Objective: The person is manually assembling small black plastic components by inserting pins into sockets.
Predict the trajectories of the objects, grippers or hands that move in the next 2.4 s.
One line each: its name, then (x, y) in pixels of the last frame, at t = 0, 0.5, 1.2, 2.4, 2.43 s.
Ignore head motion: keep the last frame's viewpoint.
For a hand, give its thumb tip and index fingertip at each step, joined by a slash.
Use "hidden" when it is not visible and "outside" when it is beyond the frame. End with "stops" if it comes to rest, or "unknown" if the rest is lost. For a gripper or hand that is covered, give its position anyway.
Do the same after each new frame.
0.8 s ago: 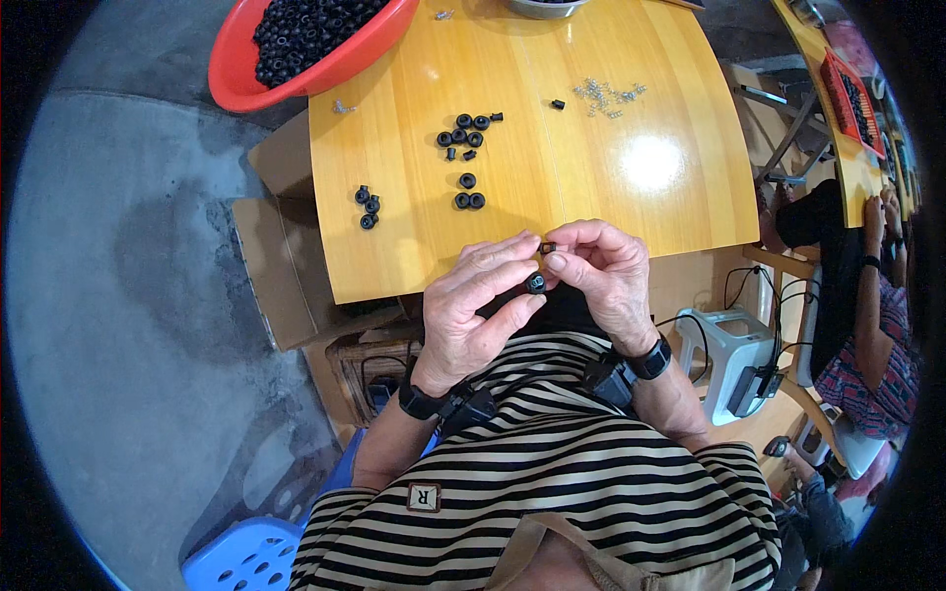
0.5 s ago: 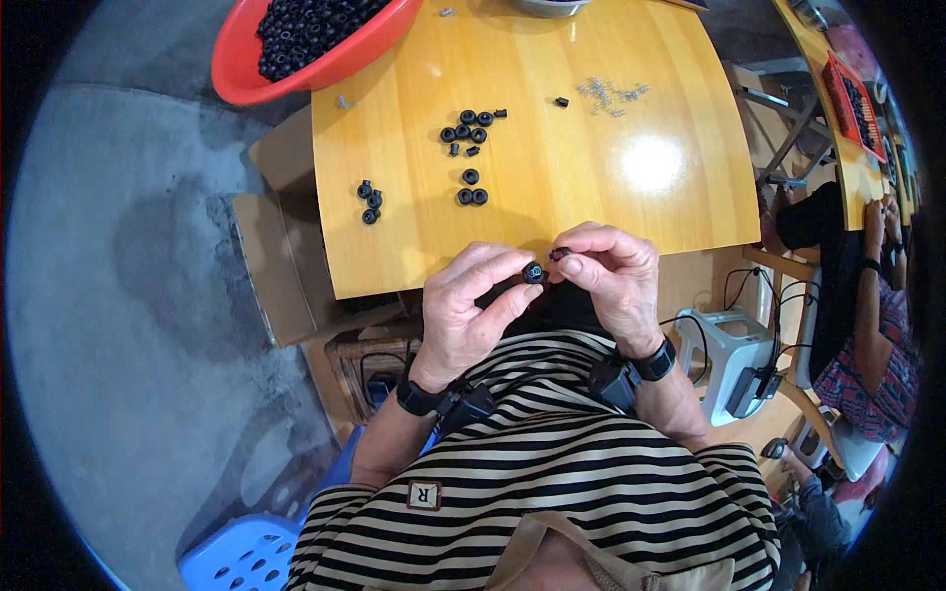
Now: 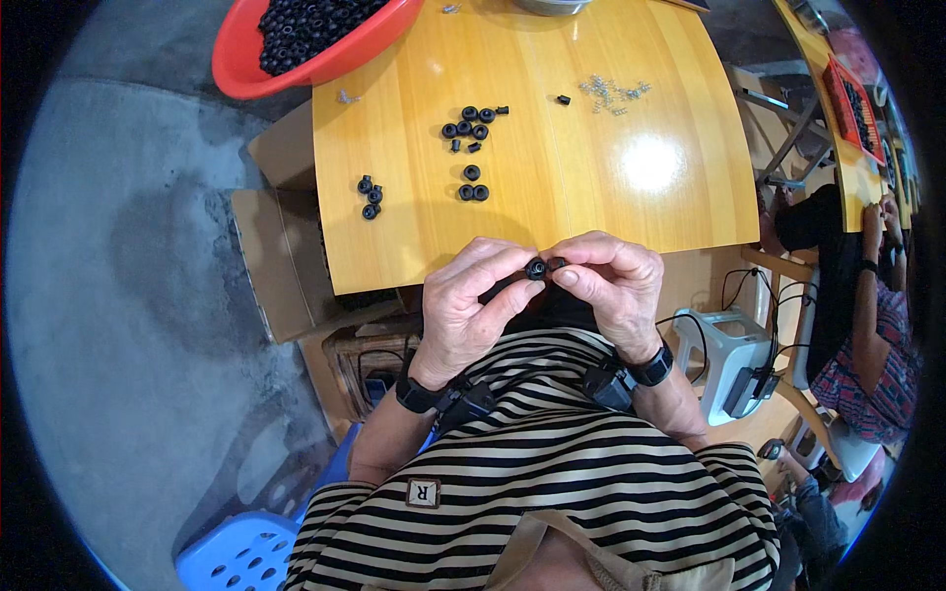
left hand: (537, 286)/(532, 254) (534, 285)/(531, 257) (530, 280)/(527, 252) (546, 294)/(550, 262) (543, 295)/(546, 262)
right hand: (558, 273)/(557, 255) (555, 279)/(556, 261) (549, 282)/(548, 260) (553, 284)/(532, 273) (550, 285)/(529, 276)

